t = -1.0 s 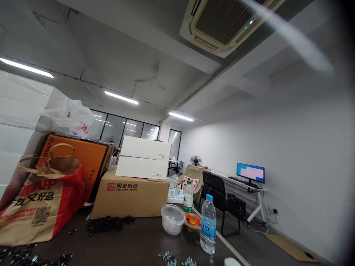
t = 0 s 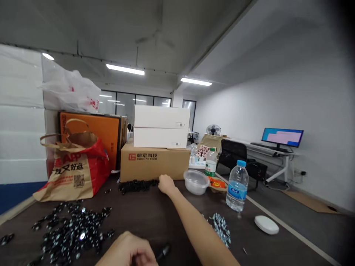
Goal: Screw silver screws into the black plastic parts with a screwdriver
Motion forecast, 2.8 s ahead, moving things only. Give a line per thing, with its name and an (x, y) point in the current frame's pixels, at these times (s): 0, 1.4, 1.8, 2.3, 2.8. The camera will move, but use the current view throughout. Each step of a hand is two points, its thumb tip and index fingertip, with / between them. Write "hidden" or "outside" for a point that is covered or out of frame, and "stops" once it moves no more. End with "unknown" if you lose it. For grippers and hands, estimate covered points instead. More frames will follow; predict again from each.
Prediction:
right hand: (155, 182)/(157, 177) (191, 208)/(189, 208) (189, 208)/(188, 210) (191, 208)/(188, 210) (159, 226)/(153, 229)

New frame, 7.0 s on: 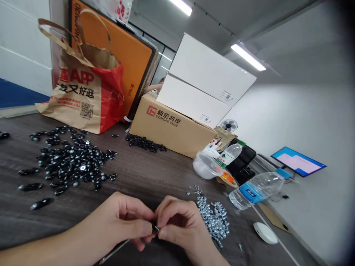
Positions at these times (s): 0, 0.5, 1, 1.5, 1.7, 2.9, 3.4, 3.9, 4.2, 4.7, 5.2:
black-handled screwdriver: (124, 243) (124, 243) (124, 243) (124, 243) (148, 225) (196, 199) (191, 196) (186, 193) stops
black plastic part: (152, 227) (150, 234) (151, 230) (146, 202) (144, 194) (143, 193) (139, 189) (139, 186) stops
small silver screw: (156, 228) (153, 233) (155, 229) (150, 202) (148, 193) (148, 193) (143, 189) stops
left hand: (156, 230)/(161, 228) (152, 235)/(152, 254) (156, 226)/(154, 243) (149, 201)/(151, 202) (149, 194)/(149, 193) (146, 192)/(146, 193) (140, 192)/(140, 188) (140, 189)/(141, 187) stops
right hand: (156, 237)/(160, 229) (149, 242)/(153, 234) (151, 240)/(157, 224) (163, 222)/(155, 206) (167, 226)/(160, 217) (205, 202)/(203, 199) (206, 190)/(200, 202) (202, 189)/(198, 199) (202, 189)/(199, 200) (203, 190)/(196, 197) (204, 189)/(200, 207)

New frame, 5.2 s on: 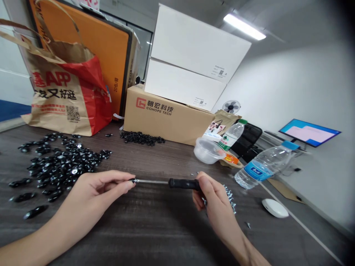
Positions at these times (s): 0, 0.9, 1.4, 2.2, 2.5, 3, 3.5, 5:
black-handled screwdriver: (173, 183) (175, 184) (172, 182) (172, 183) (172, 183) (172, 184) (172, 186) (161, 258)
black plastic part: (132, 181) (134, 187) (132, 183) (132, 185) (132, 184) (131, 183) (131, 183) (139, 202)
left hand: (132, 183)/(135, 181) (136, 189)/(138, 188) (135, 184)/(137, 184) (135, 186)/(136, 186) (136, 186)/(136, 184) (135, 185)/(136, 184) (136, 185)/(136, 184) (142, 199)/(139, 198)
right hand: (201, 174)/(199, 193) (194, 174)/(194, 182) (195, 176)/(192, 181) (199, 176)/(193, 184) (197, 179)/(193, 185) (197, 177)/(195, 190) (197, 177)/(199, 195) (191, 179)/(191, 183)

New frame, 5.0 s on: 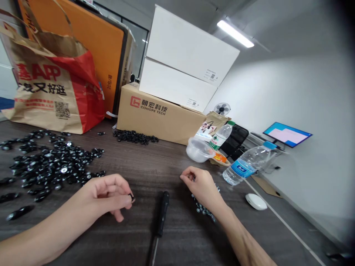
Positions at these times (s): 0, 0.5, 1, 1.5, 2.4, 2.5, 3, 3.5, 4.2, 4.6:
black plastic part: (132, 198) (137, 209) (143, 220) (144, 227) (144, 225) (144, 225) (143, 235) (143, 226) (133, 204) (129, 193)
small silver screw: hidden hidden hidden (147, 229) (147, 227) (147, 226) (145, 235) (146, 225) (138, 205) (134, 192)
left hand: (135, 195)/(132, 194) (140, 209)/(141, 206) (148, 221)/(147, 220) (145, 227)/(148, 223) (150, 227)/(150, 226) (148, 225)/(150, 224) (145, 233)/(151, 240) (147, 222)/(150, 221) (136, 207)/(139, 204) (134, 195)/(134, 190)
right hand: (182, 176)/(182, 180) (156, 203)/(161, 207) (141, 237)/(144, 236) (140, 242)/(143, 237) (138, 239)/(146, 230) (139, 236)/(146, 228) (138, 248)/(142, 244) (138, 234)/(144, 232) (170, 190)/(173, 194) (169, 222)/(165, 203)

